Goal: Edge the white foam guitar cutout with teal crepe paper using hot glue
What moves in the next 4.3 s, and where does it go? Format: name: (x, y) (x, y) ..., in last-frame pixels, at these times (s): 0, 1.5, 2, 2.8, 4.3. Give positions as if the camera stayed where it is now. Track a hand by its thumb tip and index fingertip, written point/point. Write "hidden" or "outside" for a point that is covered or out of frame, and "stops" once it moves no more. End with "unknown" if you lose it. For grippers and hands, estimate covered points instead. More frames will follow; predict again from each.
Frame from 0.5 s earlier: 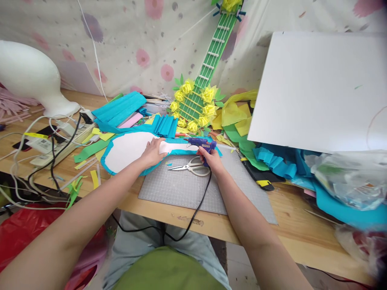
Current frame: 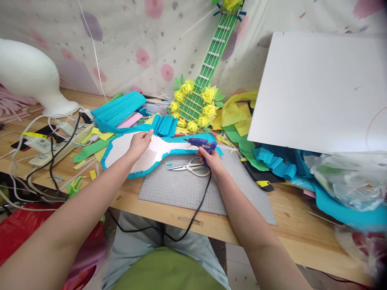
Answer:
dark blue hot glue gun: (204, 146) (205, 146) (206, 146) (213, 142) (185, 139)
left hand: (153, 131)/(149, 141) (153, 158)/(156, 151) (150, 134)/(146, 141) (173, 152)/(171, 152) (159, 138)/(156, 145)
right hand: (199, 147)/(198, 154) (200, 148)/(199, 155) (201, 147)/(199, 155) (207, 143)/(205, 151) (180, 141)/(189, 146)

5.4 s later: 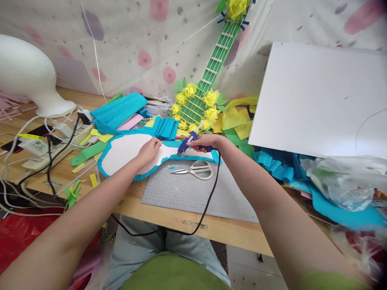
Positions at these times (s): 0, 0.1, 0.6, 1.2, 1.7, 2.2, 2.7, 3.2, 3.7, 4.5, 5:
dark blue hot glue gun: (190, 142) (191, 142) (201, 141) (217, 143) (227, 146) (241, 146) (233, 153) stops
left hand: (160, 142)/(160, 146) (161, 142)/(160, 146) (164, 142)/(160, 150) (166, 143)/(160, 152) (161, 140)/(160, 144) (167, 139)/(165, 143) (192, 175)/(196, 165) (193, 172)/(194, 160) (195, 168)/(193, 157) (201, 167)/(197, 157) (199, 168)/(198, 158)
right hand: (186, 145)/(196, 149) (187, 144)/(198, 149) (197, 144)/(207, 149) (213, 147)/(224, 152) (221, 149)/(233, 155) (231, 148)/(234, 155) (227, 156)/(233, 157) (197, 167)/(193, 158) (195, 165)/(191, 155) (205, 161)/(199, 154) (205, 162)/(200, 153)

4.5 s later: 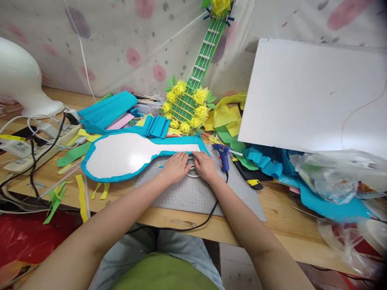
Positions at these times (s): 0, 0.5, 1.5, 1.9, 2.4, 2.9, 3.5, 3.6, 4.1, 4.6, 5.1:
left hand: (191, 165)/(188, 155) (189, 166)/(188, 156) (176, 169)/(176, 158) (163, 154)/(167, 146) (154, 162)/(163, 150) (153, 159)/(157, 143) (161, 157)/(162, 143) (161, 156)/(163, 142) (163, 157)/(163, 140) (165, 158)/(166, 142) (180, 151)/(175, 142)
right hand: (196, 159)/(190, 153) (196, 160)/(190, 152) (178, 164)/(172, 155) (182, 162)/(174, 152) (177, 161)/(170, 154) (189, 162)/(185, 154) (222, 164)/(224, 168) (224, 161)/(228, 165) (216, 156)/(225, 154) (216, 154)/(223, 152) (217, 155)/(222, 154)

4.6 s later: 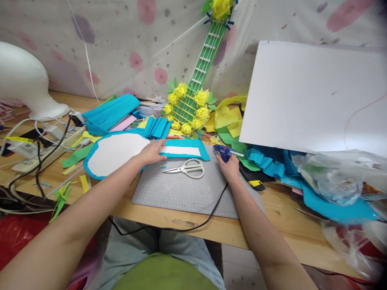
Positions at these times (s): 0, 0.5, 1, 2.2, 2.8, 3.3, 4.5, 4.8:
dark blue hot glue gun: (224, 153) (223, 153) (223, 154) (223, 153) (223, 153) (227, 152) (176, 137) (174, 137)
left hand: (167, 158)/(168, 143) (181, 152)/(177, 143) (187, 154)/(183, 145) (202, 156)/(195, 147) (201, 155)/(195, 147) (167, 134)/(167, 137) (159, 156)/(157, 154) (159, 158)/(159, 156)
right hand: (218, 155)/(224, 153) (218, 156)/(223, 155) (218, 156)/(223, 157) (219, 156)/(223, 156) (218, 156)/(222, 157) (220, 154)/(224, 155) (173, 139)/(179, 144) (170, 139)/(177, 144)

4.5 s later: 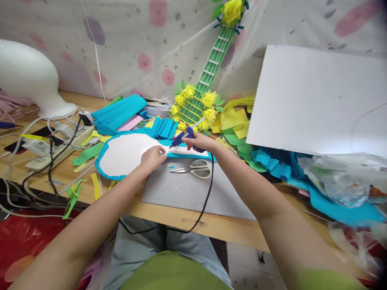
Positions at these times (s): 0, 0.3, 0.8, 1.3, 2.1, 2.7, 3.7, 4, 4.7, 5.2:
dark blue hot glue gun: (186, 137) (183, 136) (179, 139) (177, 137) (187, 134) (219, 146) (224, 150) stops
left hand: (167, 155)/(165, 153) (167, 157)/(167, 156) (159, 156)/(160, 155) (159, 156)/(161, 155) (163, 155)/(162, 155) (167, 153)/(166, 154) (165, 149)/(162, 144) (171, 146)/(164, 139) (164, 142)/(163, 139) (170, 150)/(164, 144)
right hand: (182, 139)/(187, 144) (179, 139)/(185, 144) (175, 143)/(184, 147) (173, 144)/(186, 145) (182, 138)/(189, 143) (215, 146)/(212, 154) (220, 150)/(217, 157) stops

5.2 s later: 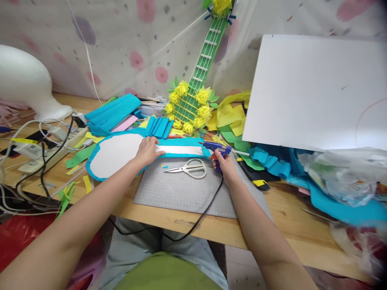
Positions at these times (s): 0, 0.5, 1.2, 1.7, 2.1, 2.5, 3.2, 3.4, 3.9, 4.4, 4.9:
white foam guitar cutout with teal edging: (129, 153) (129, 154) (128, 154) (129, 154) (129, 154) (129, 161) (136, 160) (138, 160) (135, 162) stops
dark blue hot glue gun: (219, 150) (219, 150) (230, 147) (229, 147) (227, 149) (226, 150) (227, 152) stops
left hand: (163, 151)/(158, 145) (149, 136)/(150, 140) (179, 148)/(178, 147) (184, 159)/(186, 148) (182, 158)/(183, 147) (187, 161)/(188, 149) (166, 139)/(159, 139) (165, 150)/(163, 142) (162, 154)/(162, 140) (162, 155)/(163, 137) (161, 154)/(158, 142)
right hand: (215, 150)/(213, 156) (215, 150)/(212, 157) (227, 146)/(223, 152) (224, 148)/(222, 153) (222, 151)/(225, 151) (221, 152)/(227, 152) (224, 158)/(232, 154) (227, 166)/(234, 160) (196, 169)/(192, 166) (172, 148)/(169, 136) (170, 146)/(169, 143)

